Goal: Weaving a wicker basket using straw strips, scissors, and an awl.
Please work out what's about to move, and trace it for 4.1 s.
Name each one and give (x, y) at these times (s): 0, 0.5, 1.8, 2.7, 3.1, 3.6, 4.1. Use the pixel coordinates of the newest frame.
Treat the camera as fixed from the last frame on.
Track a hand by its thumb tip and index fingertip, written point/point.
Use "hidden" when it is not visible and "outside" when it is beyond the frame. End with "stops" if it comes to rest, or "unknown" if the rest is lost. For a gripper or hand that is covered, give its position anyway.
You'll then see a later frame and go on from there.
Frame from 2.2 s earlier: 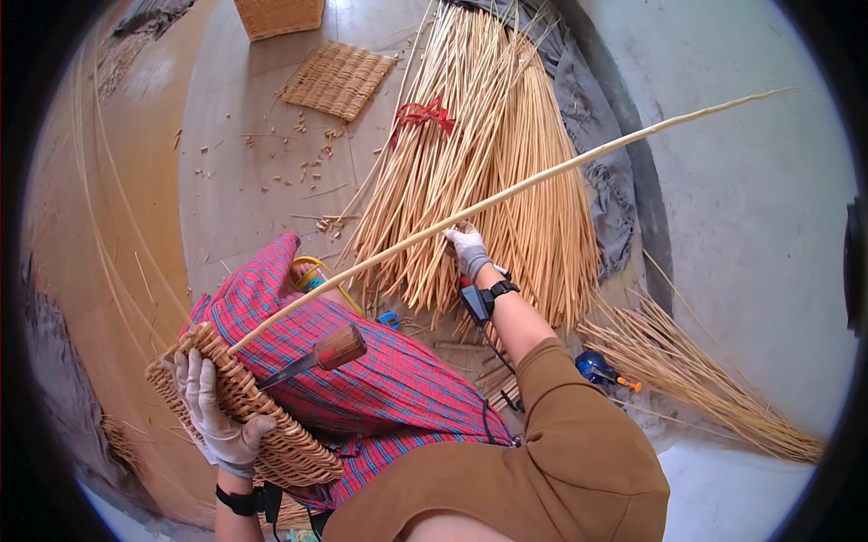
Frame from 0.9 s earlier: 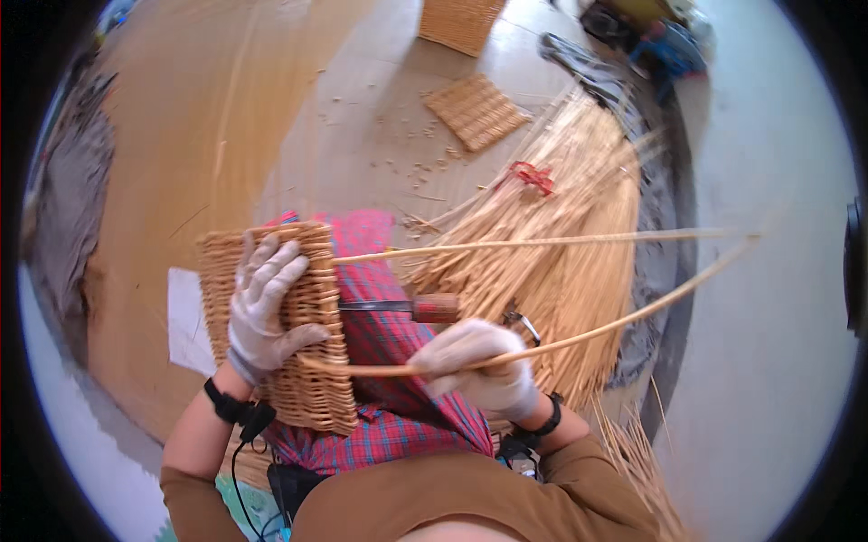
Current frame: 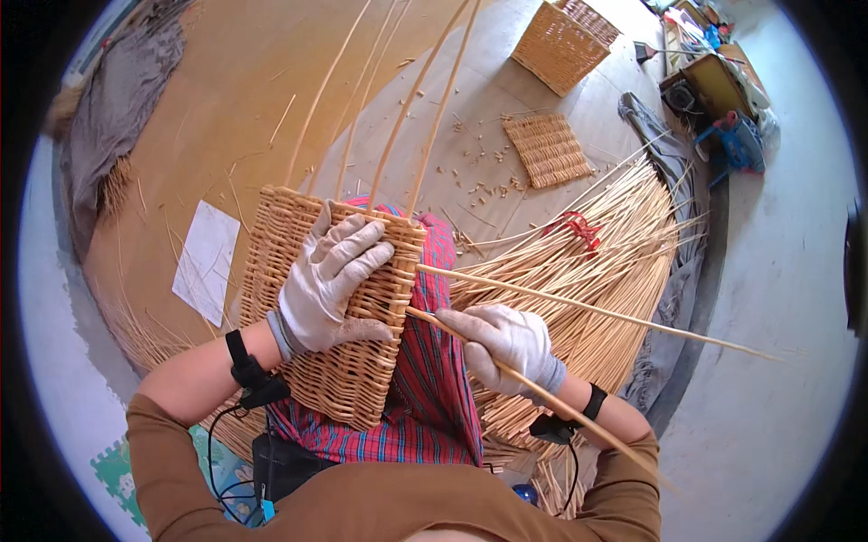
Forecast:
awl with wooden handle: (458, 329) (458, 315) (466, 330) (455, 376) (453, 371) (453, 367) (444, 354)
long straw strip: (542, 394) (599, 286) (606, 353) (599, 336) stops
left hand: (391, 335)/(389, 246) (390, 338)/(384, 246) (393, 346)/(391, 256) (382, 364)/(384, 258) stops
right hand: (472, 340)/(448, 313) (455, 299)/(428, 304) (468, 335)/(439, 309) (482, 407)/(455, 369) (476, 398)/(450, 367) (477, 394)/(451, 367) (462, 381)/(437, 354)

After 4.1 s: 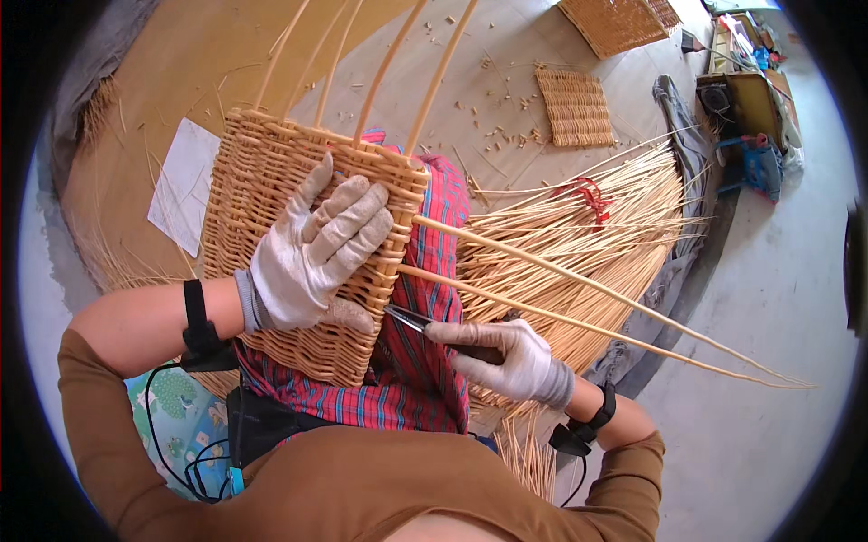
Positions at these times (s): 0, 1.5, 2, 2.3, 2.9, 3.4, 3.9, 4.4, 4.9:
square woven wicker base with spokes: (312, 244) (327, 215) (326, 216) (326, 217) (327, 218) (321, 219) (329, 218) (336, 218) (317, 217)
awl with wooden handle: (442, 335) (470, 327) stops
long straw strip: hidden hidden hidden hidden hidden hidden hidden (602, 372) (546, 396)
left hand: (366, 330)/(391, 216) (337, 267)/(327, 164) unknown
right hand: (456, 362)/(433, 330) (483, 295)/(482, 294) (485, 259)/(483, 264) (540, 297)/(536, 292) outside (544, 393)/(541, 385) (505, 308)/(507, 311) (548, 366)/(555, 358) (570, 380)/(555, 368)

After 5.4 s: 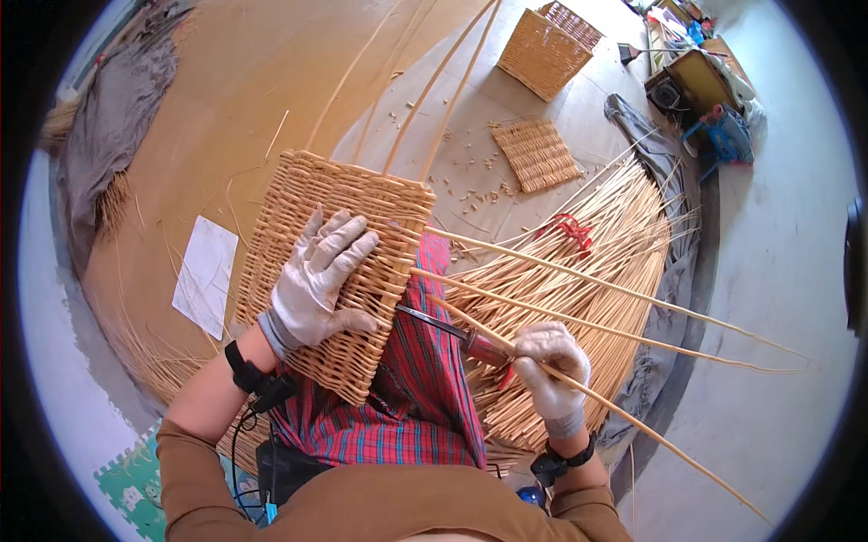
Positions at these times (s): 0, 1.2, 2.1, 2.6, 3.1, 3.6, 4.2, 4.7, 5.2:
awl with wooden handle: (460, 335) (452, 336) (399, 406) (399, 406) (399, 406) (427, 388) (461, 363) (449, 367) (451, 363)
long straw strip: (604, 401) (581, 339) (582, 311) (571, 311) (586, 278) (565, 322) stops
left hand: (380, 326)/(372, 236) (384, 341)/(386, 248) (395, 329)/(393, 247) (394, 328)/(388, 246) (399, 324)/(391, 243) (398, 320)/(389, 240) (385, 355)/(384, 241) stops
right hand: (508, 361)/(518, 350) (459, 319)/(430, 323) (443, 310)/(447, 304) (413, 304)/(421, 299) (471, 300)/(507, 296) (408, 428)/(392, 404) (474, 394)/(467, 352) (466, 393)/(446, 365) (470, 393)/(448, 365)

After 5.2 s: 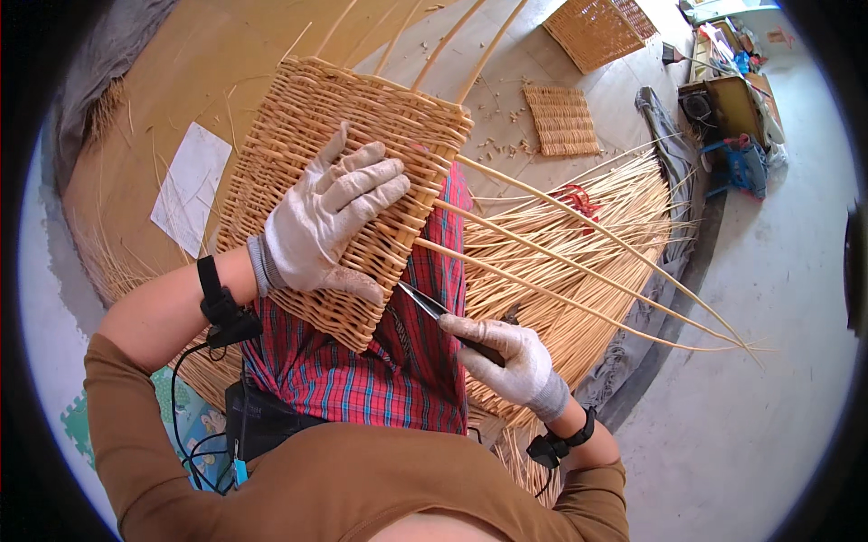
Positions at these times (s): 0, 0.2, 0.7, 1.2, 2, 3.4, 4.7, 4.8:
square woven wicker base with spokes: (345, 196) (348, 194) (346, 191) (350, 191) (343, 183) (363, 177) hidden hidden
awl with wooden handle: (453, 324) (448, 320) (448, 309) (444, 307) (453, 308) (452, 308) (461, 257) (461, 257)
left hand: (378, 306)/(402, 180) (375, 308)/(402, 181) (360, 320)/(398, 196) (358, 326)/(399, 199) (367, 311)/(417, 210) (348, 329)/(349, 219) unknown
right hand: (464, 358)/(446, 324) (460, 353)/(443, 320) (466, 332)/(437, 309) (455, 330)/(419, 312) (449, 342)/(400, 282) (484, 288)/(435, 264) (480, 277)/(473, 283) (478, 270)/(468, 273)

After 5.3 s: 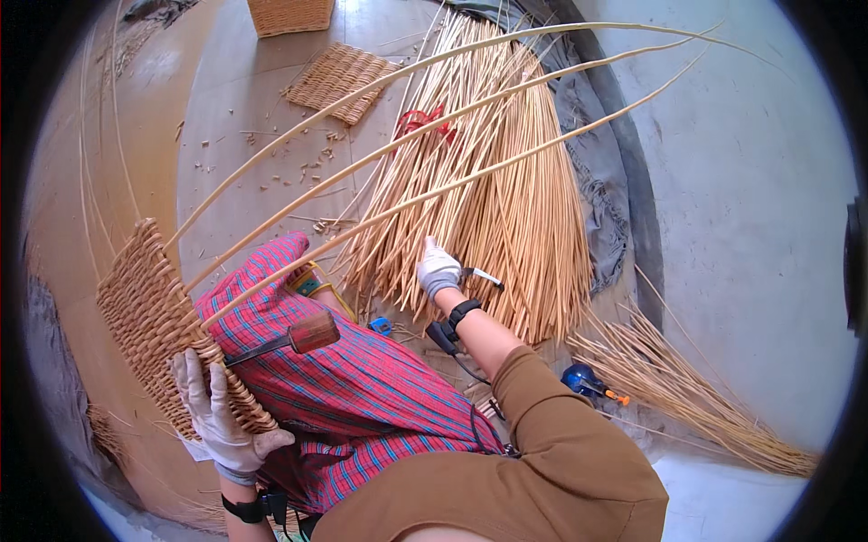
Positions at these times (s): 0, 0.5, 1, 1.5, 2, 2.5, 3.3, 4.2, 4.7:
square woven wicker base with spokes: hidden hidden (174, 334) (173, 351) (176, 336) (179, 328) (176, 339) hidden hidden
awl with wooden handle: (287, 340) (287, 340) (287, 340) (287, 340) (287, 340) (284, 342) (379, 289) (316, 372) (312, 377)
long straw strip: hidden hidden (438, 336) (456, 278) (426, 269) (436, 276) (438, 237) (445, 225) (445, 225)
right hand: (416, 260)/(429, 249) (423, 256)/(423, 254) (394, 395)/(394, 383) (348, 329)/(353, 316) (347, 328)/(343, 309) (291, 329)/(281, 328) (397, 316)/(395, 290) (367, 380)/(322, 370) (365, 383)/(320, 371)

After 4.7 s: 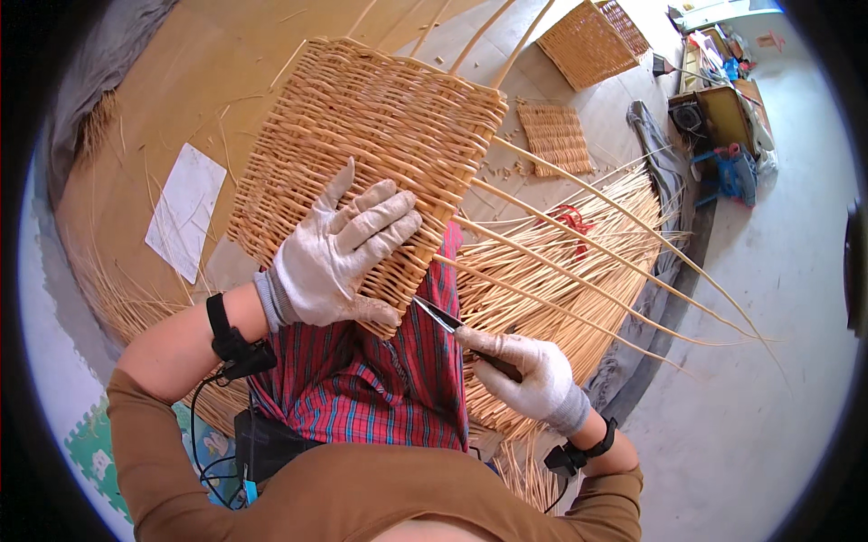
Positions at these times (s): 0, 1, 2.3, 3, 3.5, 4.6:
square woven wicker base with spokes: hidden (367, 172) (369, 180) (392, 177) (381, 178) hidden
awl with wooden handle: (467, 337) (474, 327) (463, 323) (486, 324) stops
right hand: (482, 370)/(462, 336) (498, 362)/(470, 324) (469, 356)/(413, 306) (468, 343)/(463, 341) (476, 300)/(475, 297) (486, 267)/(495, 270)

